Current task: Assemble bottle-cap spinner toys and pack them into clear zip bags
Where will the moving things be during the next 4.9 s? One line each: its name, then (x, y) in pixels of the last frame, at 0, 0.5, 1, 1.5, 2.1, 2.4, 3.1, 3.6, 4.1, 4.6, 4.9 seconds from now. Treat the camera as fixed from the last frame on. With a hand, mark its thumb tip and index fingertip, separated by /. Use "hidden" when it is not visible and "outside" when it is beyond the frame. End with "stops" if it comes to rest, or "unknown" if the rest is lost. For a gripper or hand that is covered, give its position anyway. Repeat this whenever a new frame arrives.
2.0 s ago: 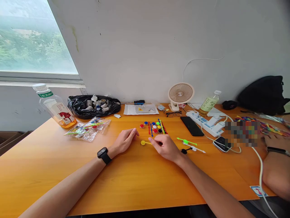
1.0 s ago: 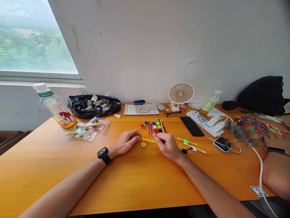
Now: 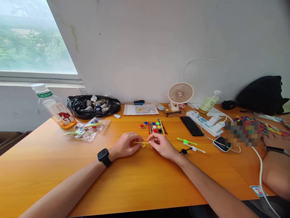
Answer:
red spinner stick: (149, 128) (149, 128) (149, 128) (149, 128) (149, 128) (149, 128) (148, 127) (150, 120) (141, 112) (135, 117) (137, 118)
left hand: (142, 144)/(144, 142) (143, 145)/(143, 144) (145, 148)/(146, 145) (146, 151)/(146, 146) (135, 132)/(137, 125) (133, 128)/(134, 127) (131, 126)/(132, 129) (131, 125)/(132, 127) (130, 124)/(132, 126) (132, 128)/(134, 127) (131, 129)/(133, 126)
right hand: (148, 142)/(148, 142) (148, 143)/(148, 143) (149, 140)/(149, 141) (152, 134)/(151, 136) (161, 125)/(166, 142) (157, 129)/(157, 137) (150, 127)/(149, 129) (151, 119)/(150, 120) (140, 112)/(137, 110) (134, 119)/(135, 119) (136, 121)/(137, 119)

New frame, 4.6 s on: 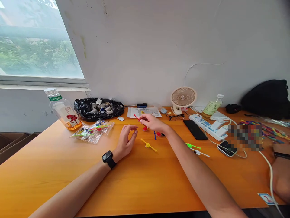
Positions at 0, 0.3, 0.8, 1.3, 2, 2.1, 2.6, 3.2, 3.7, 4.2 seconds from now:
yellow spinner cap: (148, 145) (148, 145) (148, 145) (148, 145) (154, 145) (159, 145) (168, 148) (182, 153) (182, 153) hidden
yellow spinner stick: (148, 145) (148, 145) (148, 145) (148, 145) (154, 144) (159, 144) (183, 152) stops
red spinner stick: (139, 120) (141, 121) (143, 116) (139, 130) (145, 129) (145, 129) (151, 122) (129, 132) (129, 126) (128, 125)
left hand: (136, 131)/(138, 130) (136, 131)/(137, 129) (209, 209)/(206, 171) outside outside outside outside/(244, 217) outside/(206, 185) (178, 189)/(190, 171) (188, 188)/(194, 175)
right hand: (139, 122)/(139, 122) (140, 124)/(141, 122) (144, 119)/(142, 117) (139, 131)/(139, 130) (151, 142)/(149, 142) (155, 142)/(152, 142) (150, 124)/(150, 126) (130, 133)/(130, 133) (128, 127)/(129, 126) (128, 125)/(128, 124)

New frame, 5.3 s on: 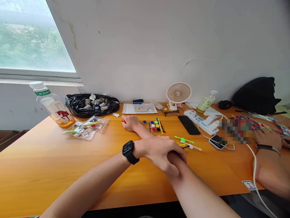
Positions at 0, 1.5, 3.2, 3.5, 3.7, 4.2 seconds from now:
red spinner stick: (124, 120) (124, 121) hidden (137, 145) (142, 133) (139, 133)
left hand: (178, 175)/(186, 168) (171, 152)/(177, 154) (172, 139)/(170, 141) (148, 132)/(148, 135) (136, 126)/(136, 128) (139, 130)/(140, 134)

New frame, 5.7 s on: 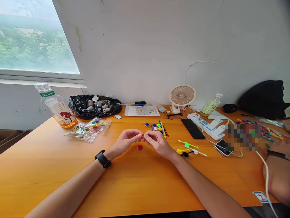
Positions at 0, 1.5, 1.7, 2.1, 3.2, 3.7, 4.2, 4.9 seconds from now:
red spinner stick: (143, 136) (144, 133) (145, 134) (138, 141) (143, 146) stops
left hand: (143, 135)/(144, 139) (121, 132)/(115, 142) (124, 133)/(117, 141) (128, 127)/(124, 133) (147, 149)/(145, 145) (146, 149)/(145, 145) (134, 126)/(136, 128) (130, 127)/(131, 135)
right hand: (143, 135)/(144, 143) (143, 134)/(141, 138) (146, 133)/(142, 138) (140, 144)/(140, 143) (145, 145)/(148, 141) (145, 143)/(148, 141) (160, 124)/(156, 134) (155, 133)/(151, 133)

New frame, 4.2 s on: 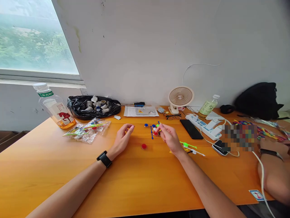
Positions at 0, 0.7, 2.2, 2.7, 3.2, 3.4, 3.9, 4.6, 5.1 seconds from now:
blue spinner stick: (152, 133) (152, 132) (162, 124) (162, 125) (162, 126) (160, 126) (157, 127) (154, 125) (147, 138)
blue spinner cap: (146, 125) (146, 125) (146, 125) (146, 125) (146, 125) (146, 125) (146, 125) (147, 125) (139, 141)
left hand: (134, 127)/(135, 129) (130, 127)/(130, 135) (135, 134)/(134, 135) (136, 135)/(136, 136) (136, 135)/(136, 136) (136, 135)/(136, 136) (136, 136)/(136, 137) (137, 136)/(136, 137) (133, 127)/(134, 130)
right hand: (159, 124)/(156, 134) (155, 133)/(151, 133) (163, 123)/(163, 125) (163, 126)/(161, 122) (160, 125)/(160, 125) (159, 125)/(160, 125) (159, 124)/(162, 126) (156, 129)/(154, 127) (153, 135)/(152, 140)

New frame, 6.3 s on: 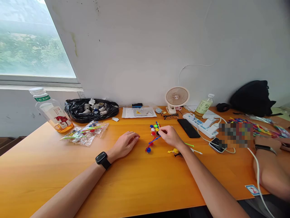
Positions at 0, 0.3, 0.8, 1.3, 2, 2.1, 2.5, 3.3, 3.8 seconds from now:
red spinner stick: (151, 144) (171, 148) (173, 152) stops
red spinner cap: (151, 144) (171, 149) (174, 151) stops
blue spinner stick: (154, 140) (170, 144) (163, 119) (152, 97) (142, 106) (147, 105) (146, 125) (139, 139) (141, 139)
blue spinner cap: (148, 150) (151, 151) (151, 151) (151, 151) (145, 146) (144, 145) (141, 143) (140, 139) (140, 139)
left hand: (138, 137)/(140, 139) (138, 138)/(140, 139) (151, 145)/(155, 136) (214, 192)/(214, 153) (170, 144)/(178, 136) (160, 147)/(166, 137) (146, 145)/(145, 140) (144, 140)/(143, 137) (144, 141)/(143, 139)
right hand: (159, 131)/(166, 135) (168, 131)/(175, 134) (171, 114)/(174, 119) (155, 97)/(157, 101) (145, 106)/(146, 108) (147, 106)/(149, 108) (153, 127)/(152, 125) (146, 139)/(144, 139) (146, 139)/(144, 141)

